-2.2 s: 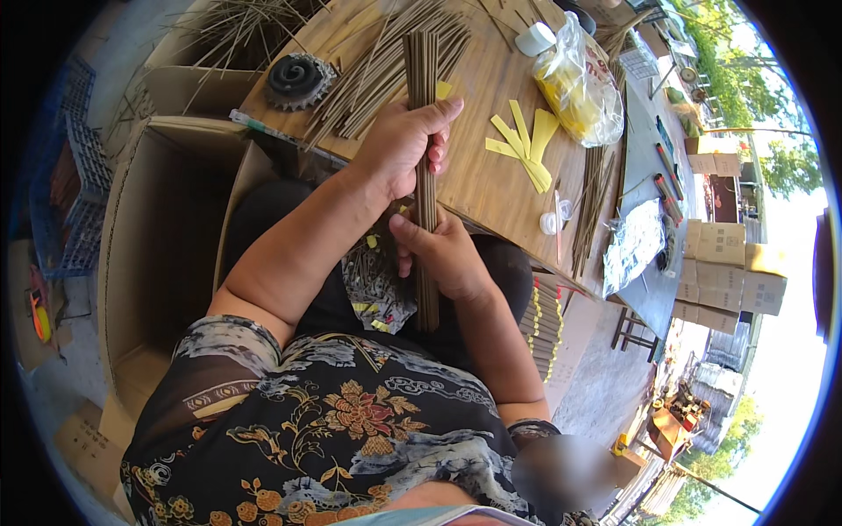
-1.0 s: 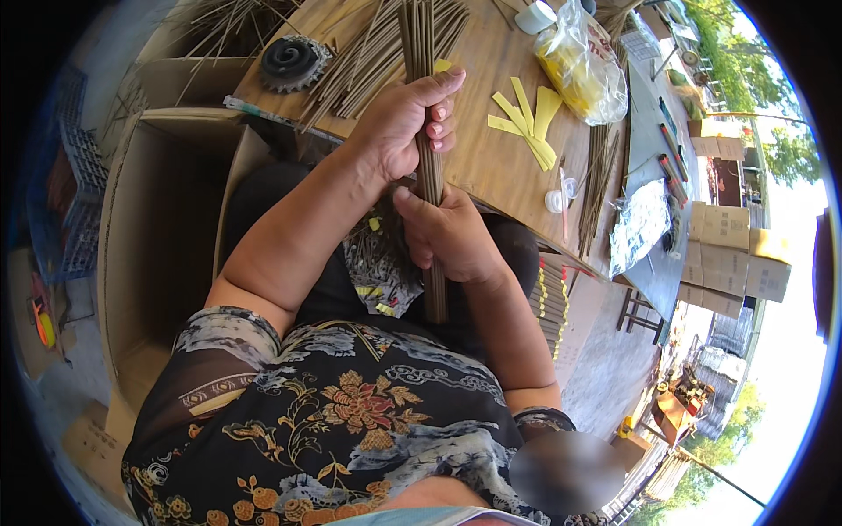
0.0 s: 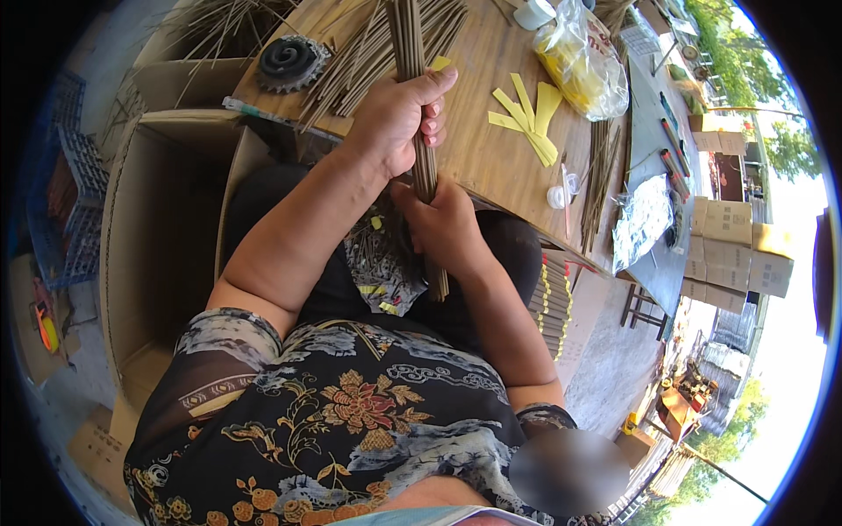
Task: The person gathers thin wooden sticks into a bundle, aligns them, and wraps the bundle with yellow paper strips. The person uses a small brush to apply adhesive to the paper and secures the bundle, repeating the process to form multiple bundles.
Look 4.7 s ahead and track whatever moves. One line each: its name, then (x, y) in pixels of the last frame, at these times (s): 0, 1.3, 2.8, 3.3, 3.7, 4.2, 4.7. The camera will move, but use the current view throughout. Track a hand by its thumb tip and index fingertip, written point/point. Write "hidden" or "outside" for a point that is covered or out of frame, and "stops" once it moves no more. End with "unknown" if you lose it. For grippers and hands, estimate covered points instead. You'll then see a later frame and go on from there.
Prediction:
bundle of thin brown sticks: (421, 145) (407, 122) (380, 85) (400, 123) (382, 114) (391, 110) (390, 111)
left hand: (450, 68)/(447, 83) (420, 41)/(428, 62) (398, 27)/(401, 47) (411, 34)/(409, 68) (371, 8)/(374, 44) (384, 20)/(388, 54) (380, 17)/(392, 48)
right hand: (396, 190)/(411, 202) (429, 175)/(443, 177) (390, 163)/(411, 141) (382, 170)/(397, 193) (455, 155)/(468, 162) (454, 156)/(462, 143) (428, 180)/(429, 157)

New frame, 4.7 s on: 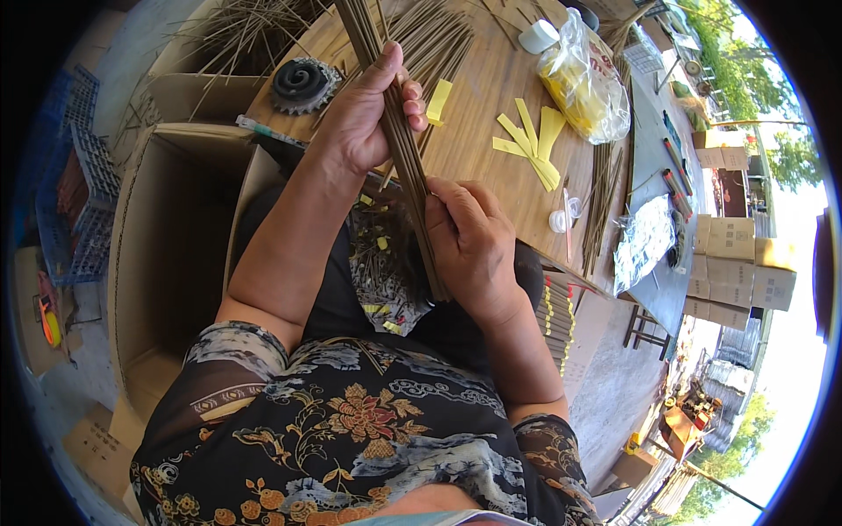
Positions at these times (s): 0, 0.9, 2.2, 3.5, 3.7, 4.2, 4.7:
bundle of thin brown sticks: (399, 138) (401, 116) (520, 82) (581, 133) (582, 125) (530, 138) (529, 170)
left hand: (391, 45)/(402, 77) (431, 67)/(422, 95) (569, 122)/(542, 124) (576, 139)/(549, 140) (577, 141)/(543, 141) (599, 84)/(567, 114) (594, 188)/(567, 192)
right hand: (433, 206)/(434, 184) (398, 215)/(415, 209) (476, 149)/(488, 121) (654, 14)/(620, 86) (665, 8)/(617, 65) (490, 228)/(498, 181) (457, 244)/(458, 249)

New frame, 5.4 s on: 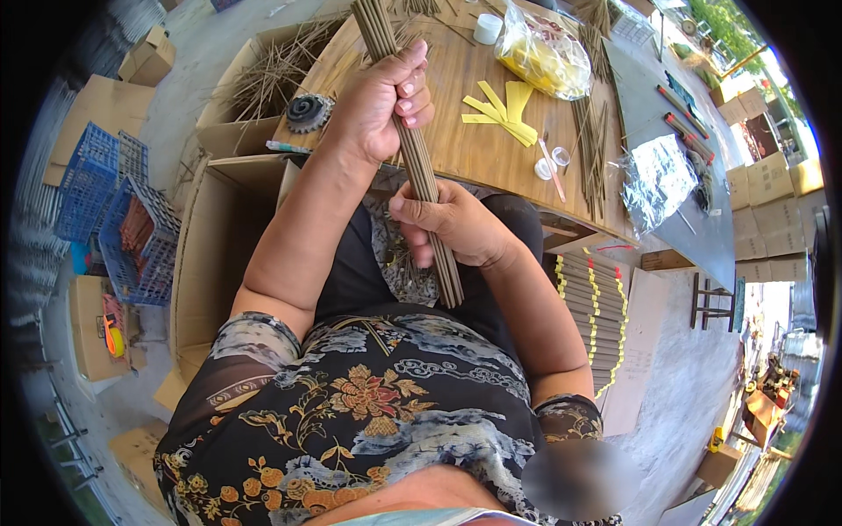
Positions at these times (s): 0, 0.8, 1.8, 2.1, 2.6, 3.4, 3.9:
bundle of thin brown sticks: (412, 145) (398, 98) (490, 175) (500, 159) (502, 163) (492, 150) (461, 163)
left hand: (413, 43)/(414, 63) (442, 86)/(438, 95) (483, 232)/(477, 224) (481, 194)/(476, 177) (485, 211)/(475, 204) (475, 200)/(466, 180) (435, 182)/(439, 213)
right hand: (395, 202)/(409, 214) (398, 190)/(409, 184) (534, 96)/(510, 127) (529, 93)/(519, 124) (529, 100)/(519, 128) (515, 84)/(511, 114) (481, 91)/(476, 123)

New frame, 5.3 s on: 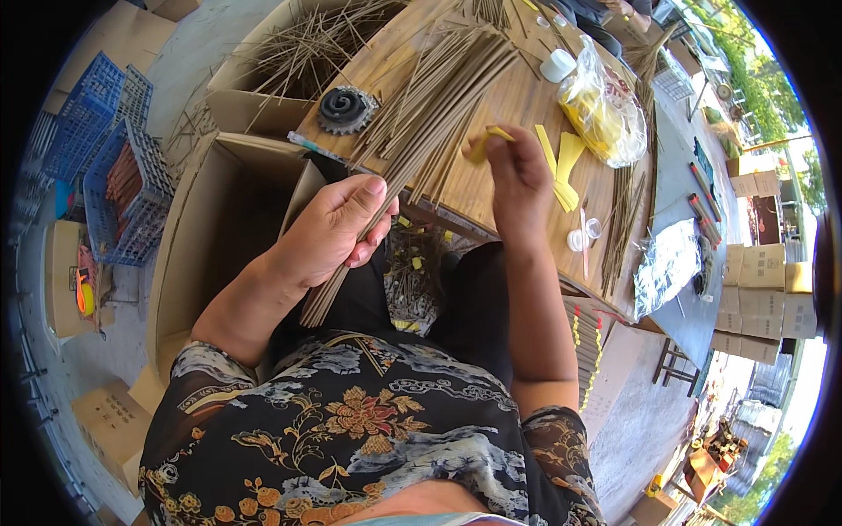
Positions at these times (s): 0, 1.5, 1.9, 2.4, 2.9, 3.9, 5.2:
bundle of thin brown sticks: (389, 187) (447, 262) (447, 272) (444, 259) (474, 244) (507, 331) (493, 297)
yellow paper strip: (484, 139) (443, 264) (440, 274) (441, 262) (436, 199) (453, 297) (451, 293)
left hand: (378, 178)/(395, 214) (432, 265)/(440, 303) (434, 257)/(437, 304) (431, 253)/(441, 288) (461, 267)/(471, 218) (494, 348)/(498, 232) (468, 316)/(477, 292)
right hand: (491, 141)/(483, 133) (443, 281)/(459, 278) (451, 288)/(467, 286) (452, 276)/(471, 270) (470, 277)/(465, 264) (504, 372)/(488, 316) (478, 312)/(483, 287)

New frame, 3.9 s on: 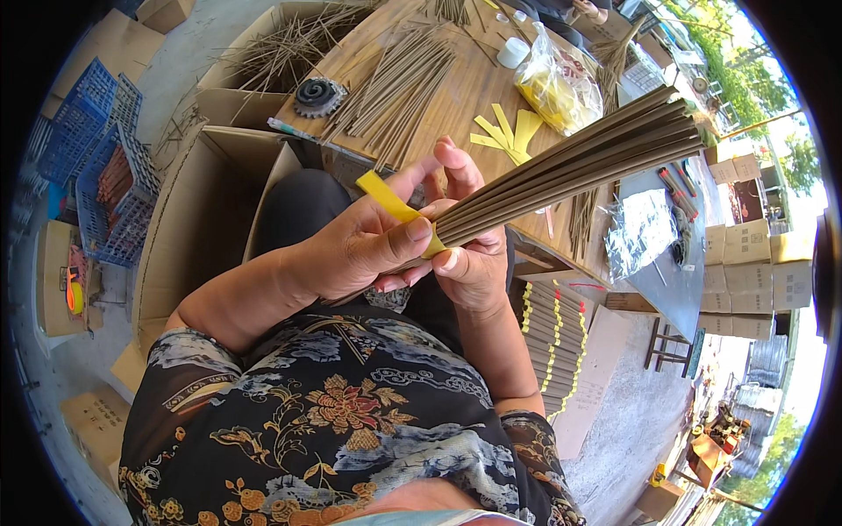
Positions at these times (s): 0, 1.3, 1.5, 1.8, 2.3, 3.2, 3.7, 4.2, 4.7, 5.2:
bundle of thin brown sticks: (447, 230) (439, 218) (446, 220) (449, 211) (444, 190) (435, 195) (433, 203) (455, 205) (478, 214) (483, 213)
yellow paper strip: (399, 210) (404, 223) (407, 232) (415, 240) (425, 220) (420, 208) (422, 210) (430, 227) (433, 249) (441, 247)
left hand: (426, 224)/(439, 161) (417, 236)/(425, 214) (421, 237)/(431, 206) (414, 241)/(432, 197) (406, 210)/(428, 174) (408, 224)/(429, 178) (423, 211)/(425, 224) (433, 229)/(430, 224) (423, 230)/(435, 237) (437, 225)/(439, 237)
right hand: (447, 268)/(427, 215) (425, 229)/(431, 213) (429, 223)/(436, 207) (438, 210)/(437, 207) (441, 192)/(438, 208) (428, 218)/(431, 205) (431, 222)/(430, 193) (519, 147)/(492, 180) (510, 163)/(488, 189) (511, 162)/(492, 194)

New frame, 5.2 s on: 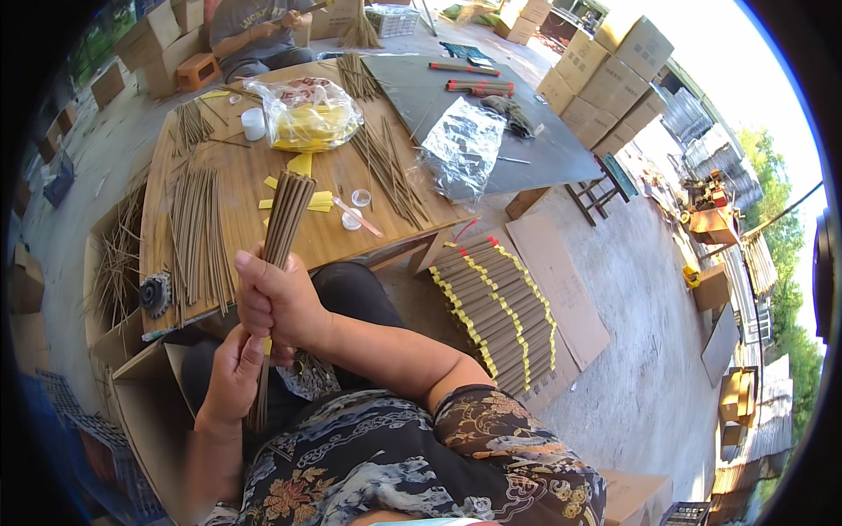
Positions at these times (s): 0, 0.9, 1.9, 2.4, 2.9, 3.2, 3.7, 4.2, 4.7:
bundle of thin brown sticks: (272, 296) (234, 260) (192, 281) (182, 285) (180, 287) (184, 289) (188, 288) (197, 281) (232, 264)
yellow paper strip: (267, 346) (238, 277) (198, 287) (187, 292) (183, 292) (189, 296) (192, 295) (201, 287) (238, 277)
small pale glue applicator stick: (358, 217) (354, 210) (236, 304) (207, 314) (204, 317) (217, 310) (226, 314) (331, 197) (347, 208)
left hand: (257, 332)/(274, 333) (223, 272)/(249, 274) (178, 289)/(208, 285) (171, 295)/(197, 292) (166, 295)/(196, 293) (171, 297)/(205, 294) (170, 293)/(206, 291) (179, 286)/(213, 290) (221, 272)/(246, 278)
right hand: (244, 253)/(258, 283) (370, 221)/(385, 224) (278, 327)/(264, 310) (262, 344)/(238, 326) (264, 342)/(241, 324) (264, 326)/(255, 313) (271, 324)/(261, 313) (360, 216)/(360, 207) (365, 218)/(365, 213)

